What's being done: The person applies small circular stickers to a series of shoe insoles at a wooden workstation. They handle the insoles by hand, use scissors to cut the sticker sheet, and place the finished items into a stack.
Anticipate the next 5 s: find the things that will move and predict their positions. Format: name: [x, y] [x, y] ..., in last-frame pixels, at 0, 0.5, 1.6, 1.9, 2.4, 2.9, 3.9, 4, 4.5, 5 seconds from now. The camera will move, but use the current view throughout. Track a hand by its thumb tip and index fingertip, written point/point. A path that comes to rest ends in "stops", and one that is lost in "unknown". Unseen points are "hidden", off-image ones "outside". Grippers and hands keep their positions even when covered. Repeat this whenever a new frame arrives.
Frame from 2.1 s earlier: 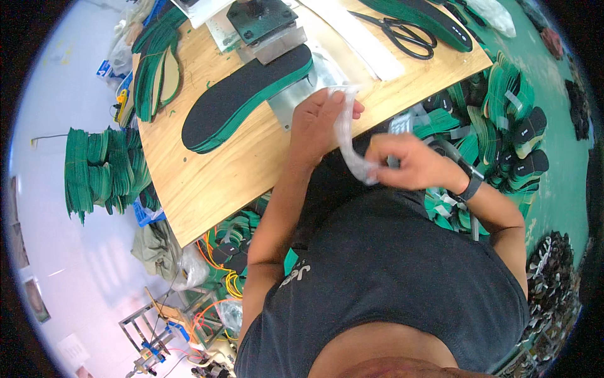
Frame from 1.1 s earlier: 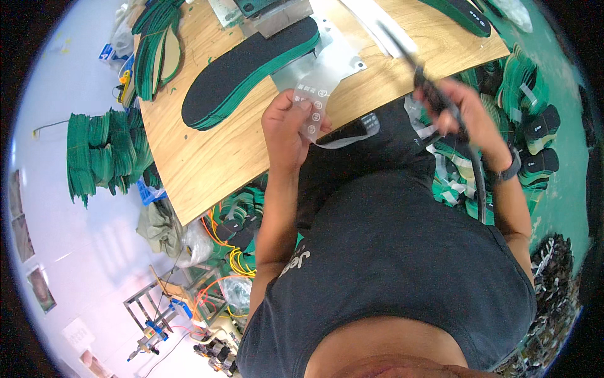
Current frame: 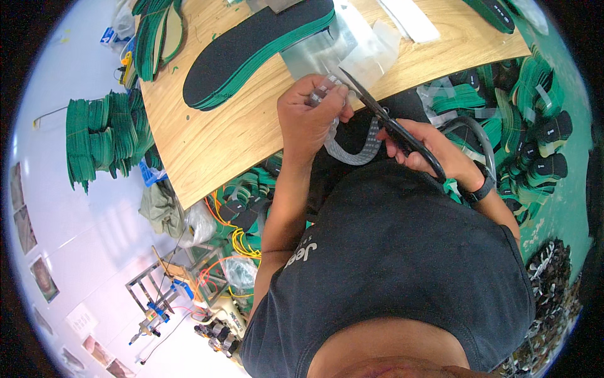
clear sticker strip: [338, 151] [340, 126] [341, 61] [336, 59] [336, 58] [338, 65] [342, 55] [342, 56] [343, 62] [343, 64]
black scissors: [394, 128] [467, 72] outside stops
left hand: [342, 88]/[339, 89] [342, 79]/[340, 70] [248, 31]/[222, 9] [280, 42]/[248, 14] [281, 43]/[252, 21] [280, 45]/[255, 19] [230, 44]/[228, 52] [232, 42]/[230, 48] [243, 41]/[239, 46] [282, 45]/[255, 17]
right hand: [399, 163]/[387, 141] [453, 81]/[471, 85] [342, 41]/[345, 59] [322, 23]/[324, 36] [322, 21]/[321, 32] [321, 22]/[321, 35] [327, 19]/[327, 30] [326, 22]/[328, 34] [325, 21]/[328, 36] [330, 13]/[330, 31]

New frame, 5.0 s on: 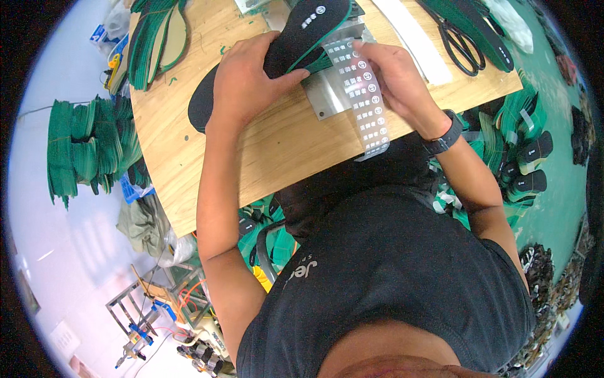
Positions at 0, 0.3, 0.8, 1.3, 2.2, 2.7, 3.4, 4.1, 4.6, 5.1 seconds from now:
clear sticker strip: [362, 99] [390, 97] [359, 92] [357, 102] [362, 95] [360, 94] [367, 93] [358, 94] [360, 101] [376, 92]
stack of black and green insoles: [270, 62] [268, 64] [264, 65] [269, 68] [261, 64] [261, 66] [269, 64] [257, 66] [265, 69] [266, 64]
left hand: [301, 72]/[275, 36] [273, 58]/[262, 49] [242, 51]/[245, 56] [293, 65]/[274, 55] [235, 50]/[237, 56] [245, 52]/[244, 58] [286, 72]/[268, 64] [234, 52]/[235, 56] [272, 59]/[263, 54] [285, 78]/[269, 62]
right hand: [357, 45]/[354, 64] [402, 44]/[393, 52] [353, 55]/[353, 69] [352, 52]/[355, 77] [354, 57]/[351, 68] [351, 60]/[351, 72] [367, 54]/[363, 69] [347, 57]/[355, 76] [351, 58]/[354, 76] [378, 49]/[371, 61]

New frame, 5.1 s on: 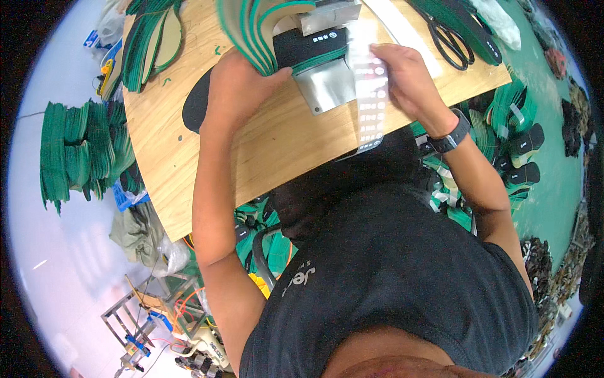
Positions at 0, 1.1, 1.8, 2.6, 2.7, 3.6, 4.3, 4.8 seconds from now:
clear sticker strip: [370, 87] [354, 98] [360, 87] [350, 98] [352, 97] [350, 91] [353, 99] [360, 94]
stack of black and green insoles: [262, 60] [260, 65] [251, 61] [248, 62] [258, 61] [239, 62] [250, 64] [263, 59]
left hand: [281, 73]/[265, 58] [267, 60]/[252, 50] [249, 52]/[243, 49] [242, 55]/[235, 51] [259, 59]/[245, 46] [231, 51]/[227, 46] [250, 57]/[237, 53] [277, 75]/[257, 38]
right hand: [371, 45]/[365, 57] [343, 51]/[348, 72] [361, 43]/[357, 58] [340, 50]/[349, 70] [341, 51]/[350, 71] [343, 50]/[350, 66] [340, 52]/[354, 72] [358, 48]/[362, 65]

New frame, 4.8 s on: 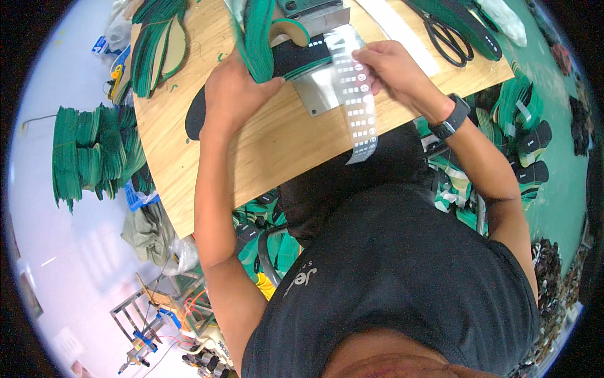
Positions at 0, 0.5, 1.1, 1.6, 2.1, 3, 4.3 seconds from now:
stack of black and green insoles: [262, 66] [241, 72] [237, 75] [253, 70] [259, 70] [223, 78] [227, 74]
left hand: [276, 81]/[256, 46] [236, 67]/[231, 62] [229, 67]/[217, 61] [264, 82]/[239, 56] [268, 86]/[246, 47] [222, 70]/[213, 64] [227, 69]/[221, 66]
right hand: [353, 51]/[358, 67] [341, 53]/[349, 69] [335, 57]/[350, 75] [336, 57]/[352, 77] [359, 51]/[365, 67] [335, 56]/[350, 72] [336, 55]/[348, 68]

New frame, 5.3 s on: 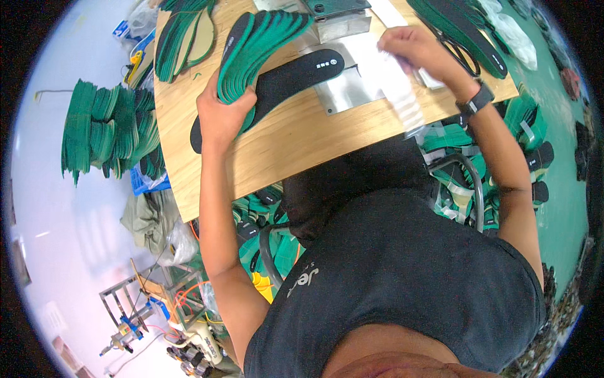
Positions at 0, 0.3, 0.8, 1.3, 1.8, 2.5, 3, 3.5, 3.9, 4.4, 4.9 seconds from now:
clear sticker strip: [392, 83] [371, 57] stops
stack of black and green insoles: [245, 80] [266, 88] [238, 99] [233, 99] [248, 130] [227, 118] [224, 117] [214, 269] [236, 254] [254, 75] [258, 46]
second stack of black and green insoles: [467, 28] [467, 28] [469, 31] [474, 29] [300, 129] [233, 155] [231, 153] [274, 279] [294, 266] [266, 184] [275, 193]
yellow rubber band: hidden hidden hidden hidden hidden [230, 85] [213, 97] [208, 194] [134, 206] [213, 121] [283, 143]
left hand: [251, 87]/[240, 70] [244, 88]/[230, 53] [229, 123]/[202, 95] [221, 131]/[209, 97] [206, 147]/[209, 107] [205, 188]/[144, 142] [241, 186]/[188, 134] [205, 188]/[220, 162] [89, 205]/[100, 203] [161, 193]/[156, 184] [261, 227]/[252, 228]
right hand: [381, 44]/[380, 52] outside [467, 31]/[474, 37] [462, 32]/[468, 17] [343, 92]/[286, 39] [268, 139]/[214, 93] [246, 145]/[193, 101] [318, 264]/[202, 231] [323, 241]/[212, 197] [292, 129]/[272, 26] [258, 101]/[269, 24]

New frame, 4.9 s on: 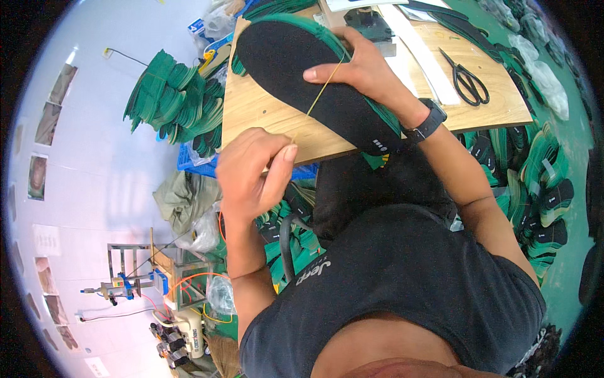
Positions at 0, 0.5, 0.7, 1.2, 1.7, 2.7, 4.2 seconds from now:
stack of black and green insoles: [316, 47] [300, 89] [244, 131] [214, 234] hidden hidden hidden
second stack of black and green insoles: [311, 83] [289, 90] [227, 137] [218, 229] hidden hidden hidden
banded bundle of green and tan insoles: [259, 46] [259, 46] [259, 46] [259, 46] [259, 46] [287, 48] [286, 112]
yellow rubber band: [321, 93] [286, 73] [238, 129] hidden hidden hidden hidden
left hand: [294, 148]/[287, 146] [306, 113]/[266, 79] [216, 146]/[219, 129] [213, 227]/[203, 230] [203, 77]/[196, 69] [262, 44]/[273, 46] [271, 100]/[254, 81]
right hand: [311, 75]/[325, 38] [311, 16]/[315, 3] [290, 129]/[281, 103] [324, 140]/[323, 140] [326, 142]/[327, 140] [279, 40]/[307, 32] [278, 119]/[284, 79]

